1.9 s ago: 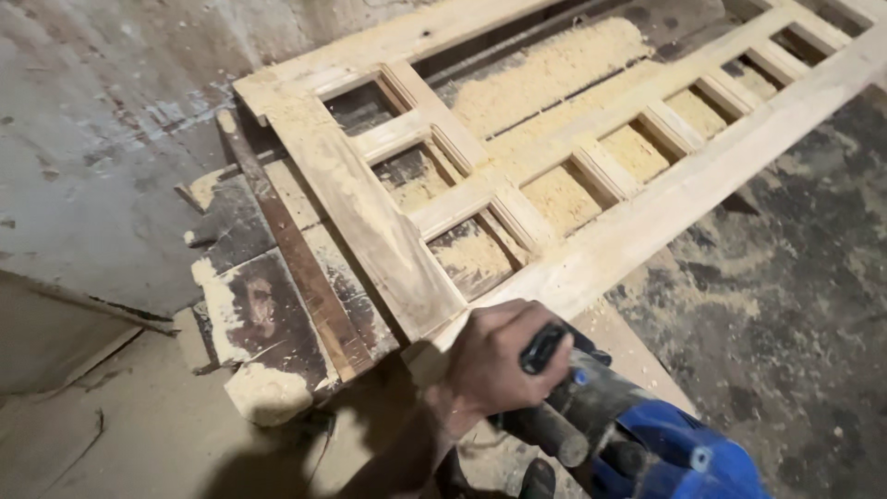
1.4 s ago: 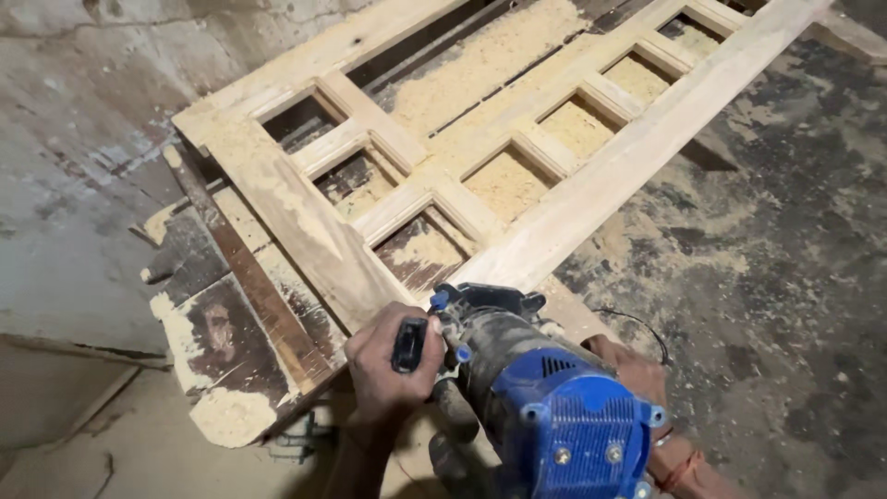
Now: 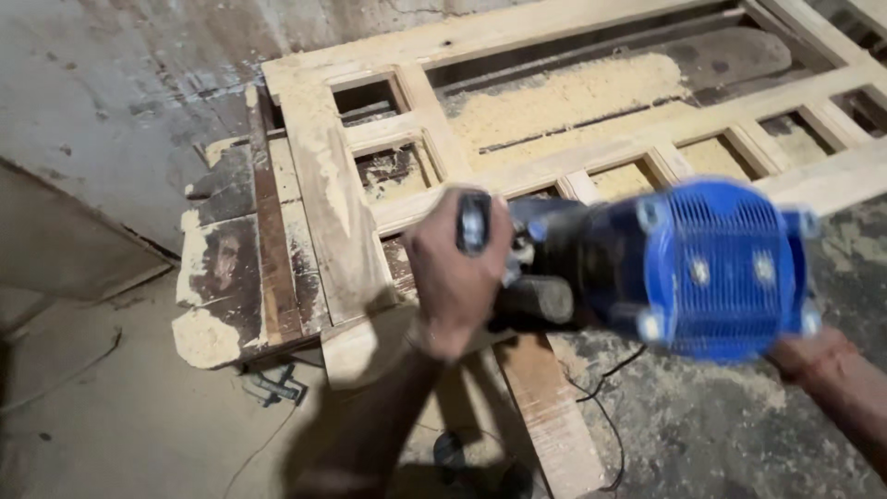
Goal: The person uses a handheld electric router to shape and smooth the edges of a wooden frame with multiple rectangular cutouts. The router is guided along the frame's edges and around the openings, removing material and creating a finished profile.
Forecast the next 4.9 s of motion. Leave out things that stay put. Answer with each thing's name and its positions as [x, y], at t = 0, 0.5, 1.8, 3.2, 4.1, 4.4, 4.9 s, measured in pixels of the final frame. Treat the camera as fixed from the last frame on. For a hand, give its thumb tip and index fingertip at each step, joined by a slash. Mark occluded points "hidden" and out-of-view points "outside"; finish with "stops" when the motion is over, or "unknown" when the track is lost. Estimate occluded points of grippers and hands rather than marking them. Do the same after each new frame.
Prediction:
blue electric router: [638, 270] [471, 165] [439, 227] [455, 216] [463, 215] [467, 217] [465, 222]
left hand: [494, 204]/[492, 218] [370, 158]/[371, 175] [371, 220]/[381, 239] [383, 211]/[385, 226] [389, 214]/[390, 228] stops
right hand: [644, 268]/[646, 242] [533, 192]/[536, 173] [495, 224]/[491, 196] [507, 219]/[501, 191] [513, 223]/[520, 200] [518, 225]/[520, 204] [524, 224]/[518, 203]

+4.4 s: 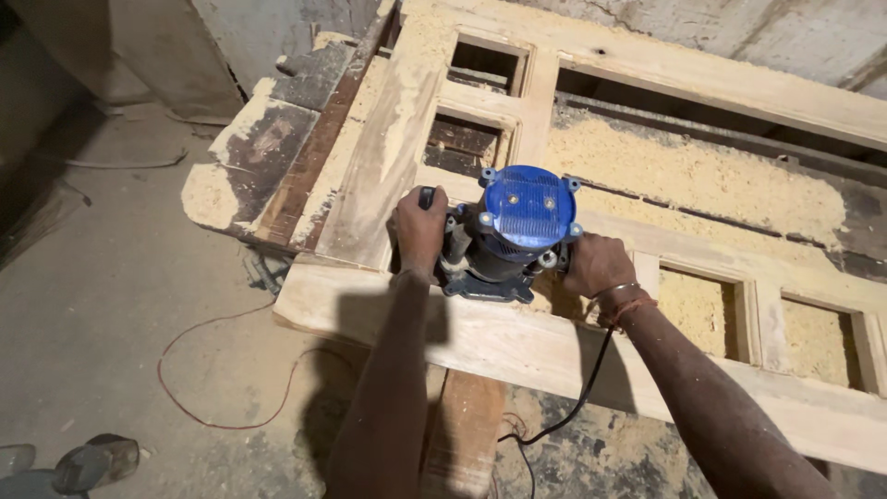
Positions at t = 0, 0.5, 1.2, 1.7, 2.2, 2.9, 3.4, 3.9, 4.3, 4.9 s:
blue electric router: [514, 236] [510, 240] [524, 259] [514, 240] [525, 259] [523, 269] [526, 277] [531, 283] [532, 286] [530, 290]
left hand: [441, 188]/[436, 203] [444, 190]/[438, 204] [458, 201]/[452, 213] [449, 184]/[443, 198] [455, 200]/[450, 215] [461, 207]/[456, 218] [470, 207]/[463, 214] [480, 206]/[471, 214] [480, 209]/[471, 219] [460, 225]/[455, 230]
right hand: [561, 274]/[576, 255] [567, 277]/[575, 253] [536, 305]/[569, 279] [573, 276]/[576, 256] [567, 295]/[578, 280] [547, 316]/[581, 304] [546, 326]/[581, 323] [556, 339]/[591, 329] [549, 342]/[586, 337] [553, 331]/[575, 320]

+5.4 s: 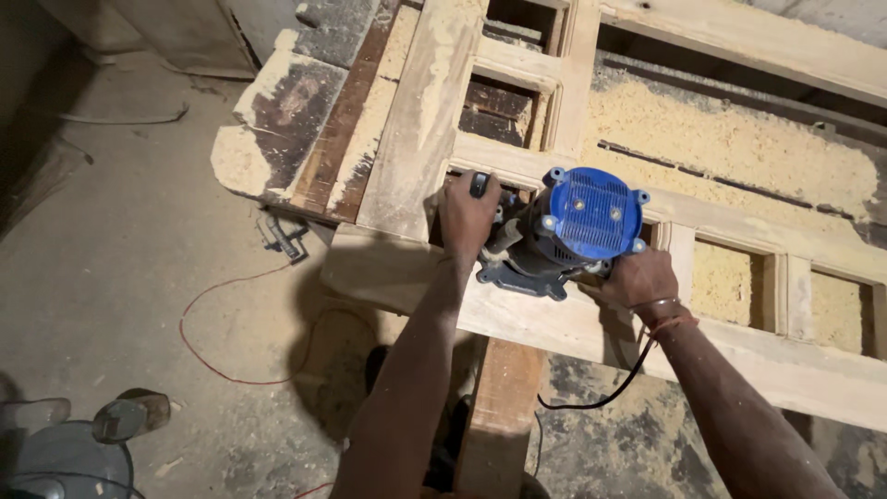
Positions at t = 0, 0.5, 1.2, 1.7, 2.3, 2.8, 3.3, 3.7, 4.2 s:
blue electric router: [565, 234] [559, 254] [541, 255] [529, 252] [517, 251] [500, 249] [488, 247] [485, 250] [468, 247]
left hand: [496, 176]/[486, 177] [497, 188]/[489, 196] [484, 189]/[471, 200] [472, 188]/[466, 192] [455, 192]/[447, 204] [442, 188]/[432, 206] [429, 190]/[422, 211] [422, 197]/[418, 215] [402, 198]/[401, 215]
right hand: [577, 284]/[607, 263] [585, 296]/[603, 277] [572, 297]/[597, 269] [567, 293]/[591, 273] [558, 291]/[580, 271] [544, 290]/[567, 268] [533, 288]/[560, 269] [530, 292]/[557, 268] [521, 283]/[544, 259]

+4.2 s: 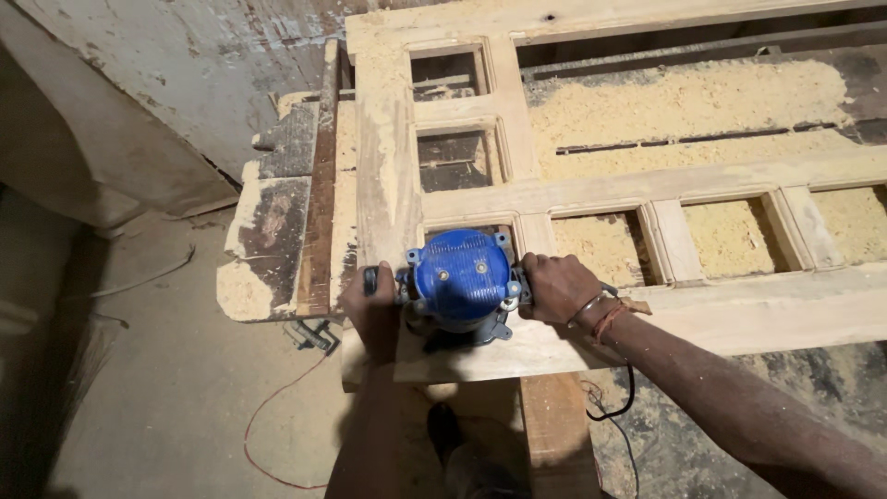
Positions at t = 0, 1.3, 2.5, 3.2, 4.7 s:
blue electric router: [460, 287] [419, 302] [487, 296] [452, 311] [417, 287]
left hand: [383, 265]/[388, 280] [349, 274]/[359, 295] [404, 268]/[409, 290] [378, 287]/[384, 302] [335, 272]/[345, 291]
right hand: [524, 302]/[537, 271] [492, 323]/[508, 280] [540, 317]/[556, 285] [525, 309]/[527, 276] [492, 284]/[486, 248]

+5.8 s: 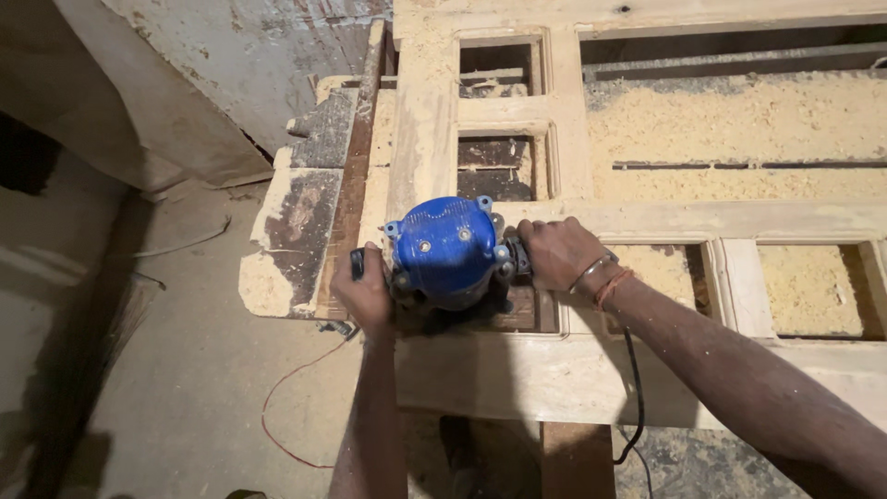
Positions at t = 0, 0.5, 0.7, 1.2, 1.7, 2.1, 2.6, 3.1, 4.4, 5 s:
blue electric router: [446, 258] [439, 258] [435, 255] [432, 244] [429, 230] [428, 224] [428, 218] [437, 214] [471, 215] [475, 209]
left hand: [370, 245]/[380, 261] [367, 242]/[378, 262] [365, 242]/[377, 263] [363, 230]/[375, 252] [362, 220]/[376, 235] [363, 215]/[374, 228] [363, 206]/[376, 217] [368, 202]/[378, 217] [394, 194]/[400, 209] [395, 185]/[399, 199]
right hand: [527, 268]/[534, 240] [528, 267]/[532, 236] [524, 253]/[528, 230] [529, 241]/[521, 213] [531, 238]/[527, 206] [533, 228]/[525, 202] [532, 226]/[526, 199] [530, 230]/[529, 200] [539, 236]/[547, 207] [532, 245]/[553, 211]

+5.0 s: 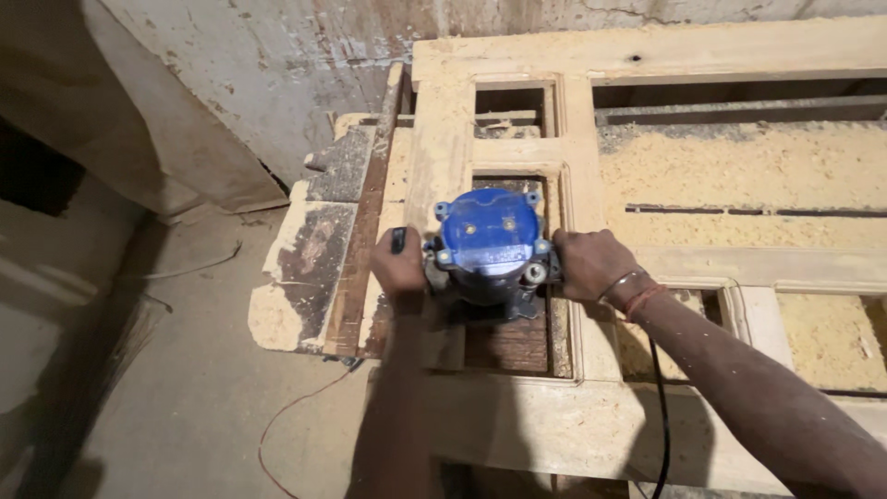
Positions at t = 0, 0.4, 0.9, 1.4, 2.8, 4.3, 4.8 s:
blue electric router: [489, 249] [461, 253] [482, 256] [497, 256] [547, 256] [590, 259] [593, 259]
left hand: [411, 224]/[414, 238] [392, 227]/[397, 246] [409, 232]/[415, 251] [421, 232]/[425, 246] [465, 226]/[465, 239] [506, 221]/[501, 234] [508, 221]/[498, 231]
right hand: [546, 287]/[566, 254] [555, 275]/[551, 251] [551, 277]/[562, 247] [559, 285]/[576, 248] [608, 289]/[620, 251] [650, 294]/[660, 262] [660, 289]/[662, 261]

